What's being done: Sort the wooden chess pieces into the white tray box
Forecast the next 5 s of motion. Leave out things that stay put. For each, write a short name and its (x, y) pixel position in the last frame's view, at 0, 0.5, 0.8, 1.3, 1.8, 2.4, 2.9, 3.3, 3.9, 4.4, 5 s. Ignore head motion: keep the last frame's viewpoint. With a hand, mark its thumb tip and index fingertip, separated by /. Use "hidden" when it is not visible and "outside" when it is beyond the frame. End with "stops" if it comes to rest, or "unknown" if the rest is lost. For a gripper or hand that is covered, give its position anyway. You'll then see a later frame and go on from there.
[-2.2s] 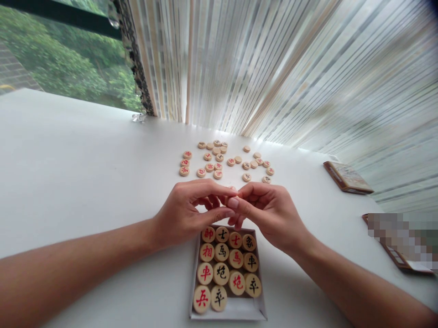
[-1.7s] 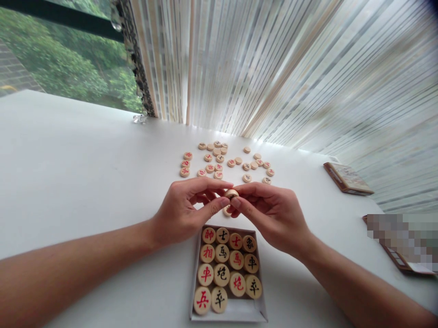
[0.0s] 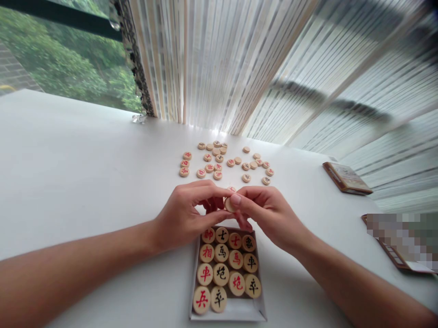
round wooden chess piece with black 卒 character: (231, 204) (231, 204) (232, 207) (232, 202) (232, 202) (232, 203) (237, 212) (240, 212) (243, 218) (249, 240) (234, 297)
left hand: (234, 213)/(239, 200) (234, 212)/(238, 200) (231, 213)/(240, 203) (232, 210)/(238, 197) (231, 211)/(238, 195) (233, 215)/(239, 197) (235, 216)/(239, 212) (245, 218)/(243, 215) (242, 224)/(242, 219) (226, 229)/(246, 227) (216, 217)/(239, 215)
right hand: (227, 201)/(234, 217) (226, 205)/(237, 217) (221, 213)/(235, 217) (225, 215)/(232, 214) (234, 198)/(235, 216) (230, 207)/(233, 217) (241, 224)/(229, 208) (247, 220)/(236, 229) (247, 220)/(237, 222) (247, 262)/(243, 240) (235, 315)/(231, 296)

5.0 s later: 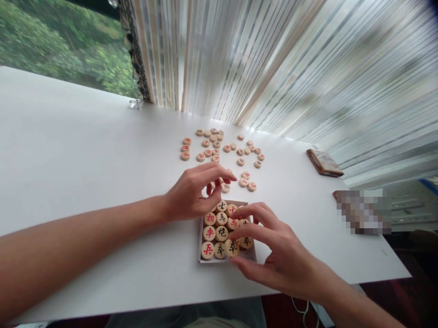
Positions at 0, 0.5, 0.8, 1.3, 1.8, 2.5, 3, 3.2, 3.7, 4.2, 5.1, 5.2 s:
round wooden chess piece with black 卒 character: (232, 248) (222, 251) stops
left hand: (217, 189)/(236, 185) (217, 189)/(236, 186) (217, 189)/(236, 186) (217, 183)/(231, 180) (216, 179)/(230, 174) (210, 167)/(218, 160) (210, 168)/(219, 161) (210, 168)/(219, 161) (209, 167)/(218, 161) (208, 162)/(214, 156) (195, 157)/(204, 149) (194, 156)/(203, 148)
right hand: (234, 256)/(231, 243) (229, 257)/(224, 248) (233, 254)/(228, 253) (235, 215)/(232, 216) (254, 184)/(253, 191) (273, 162)/(268, 163) (262, 168)/(259, 172) (261, 168)/(258, 173) (261, 171)/(257, 173) (259, 174)/(255, 175) (234, 174)/(227, 166) (230, 175)/(223, 168)

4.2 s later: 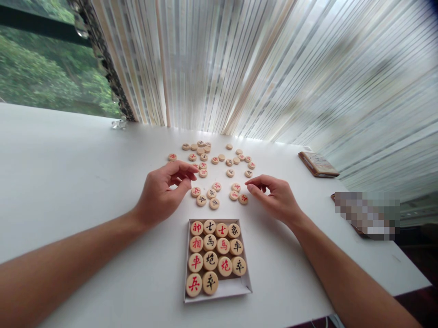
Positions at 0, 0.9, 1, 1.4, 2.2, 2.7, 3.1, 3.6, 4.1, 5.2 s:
round wooden chess piece with red 兵 character: (216, 187) (216, 187) (216, 187) (218, 189) (211, 202) (209, 195) (210, 196) (209, 197) (210, 193) (214, 187)
left hand: (192, 181)/(198, 173) (178, 175)/(188, 166) (177, 175)/(187, 165) (180, 176)/(189, 168) (215, 196)/(207, 208) (209, 191)/(204, 202) (210, 194)/(210, 196) (215, 197)/(210, 199) (209, 193)/(212, 188) (215, 193)/(218, 182)
right hand: (249, 186)/(246, 187) (223, 189)/(216, 180) (219, 190)/(212, 182) (220, 192)/(215, 188) (215, 210)/(211, 195) (207, 203)/(205, 201) (208, 205)/(207, 201) (206, 207)/(211, 203) (214, 197)/(215, 199) (209, 205)/(212, 199)

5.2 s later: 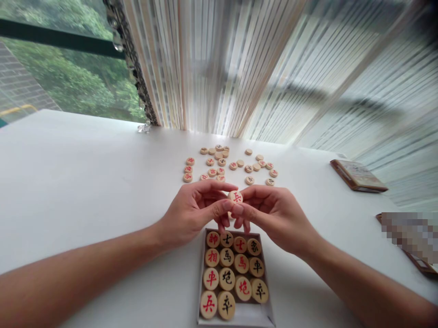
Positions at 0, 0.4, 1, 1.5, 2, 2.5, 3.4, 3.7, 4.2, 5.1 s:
round wooden chess piece with red 兵 character: (235, 198) (239, 202) (237, 198) (242, 204) (237, 202) (237, 204) (234, 200) (234, 200) (234, 200) (235, 211)
left hand: (237, 205)/(239, 191) (234, 211)/(245, 197) (237, 207)/(244, 192) (236, 215)/(248, 195) (236, 211)/(245, 193) (238, 218)/(243, 196) (232, 205)/(228, 190) (234, 208)/(231, 195) (236, 210)/(240, 197) (239, 221)/(246, 208)
right hand: (230, 218)/(232, 210) (228, 212)/(233, 215) (233, 209)/(225, 201) (230, 214)/(230, 211) (234, 206)/(220, 198) (231, 217)/(221, 200) (236, 210)/(233, 193) (236, 211)/(232, 199) (234, 207)/(230, 205) (226, 216)/(240, 225)

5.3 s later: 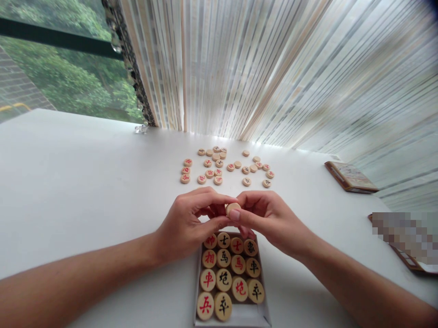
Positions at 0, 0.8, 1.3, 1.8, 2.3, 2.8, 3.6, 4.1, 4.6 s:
round wooden chess piece with red 兵 character: (233, 210) (234, 212) (234, 210) (245, 241) (258, 266) (249, 311) (240, 316) (240, 313) (240, 308)
left hand: (236, 220)/(240, 205) (236, 221)/(241, 205) (238, 221)/(243, 205) (237, 245)/(243, 246) (229, 241)/(246, 246) (224, 234)/(244, 240) (225, 235)/(244, 244) stops
right hand: (225, 221)/(236, 225) (226, 223)/(236, 224) (231, 223)/(232, 225) (242, 254)/(231, 235) (254, 283)/(253, 270) (254, 326)/(246, 315) (250, 325)/(239, 327) (249, 319)/(238, 327) (252, 317)/(236, 320)

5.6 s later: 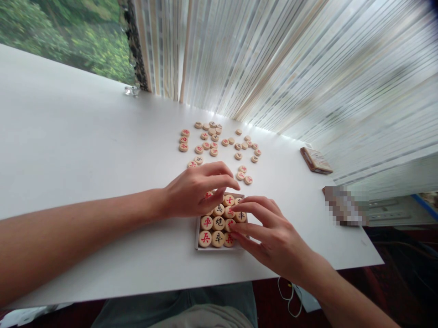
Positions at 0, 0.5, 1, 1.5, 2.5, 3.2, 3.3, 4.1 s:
left hand: (225, 187)/(239, 194) (224, 188)/(238, 193) (221, 186)/(238, 190) (222, 186)/(237, 191) (210, 158)/(210, 163) (209, 155)/(207, 162) (208, 154)/(205, 160) (194, 134)/(192, 139)
right hand: (234, 231)/(229, 229) (235, 231)/(230, 229) (241, 211)/(230, 202) (239, 214)/(229, 205) (253, 169)/(248, 169) (263, 158)/(257, 158) (262, 158)/(257, 158) (254, 173)/(255, 171)

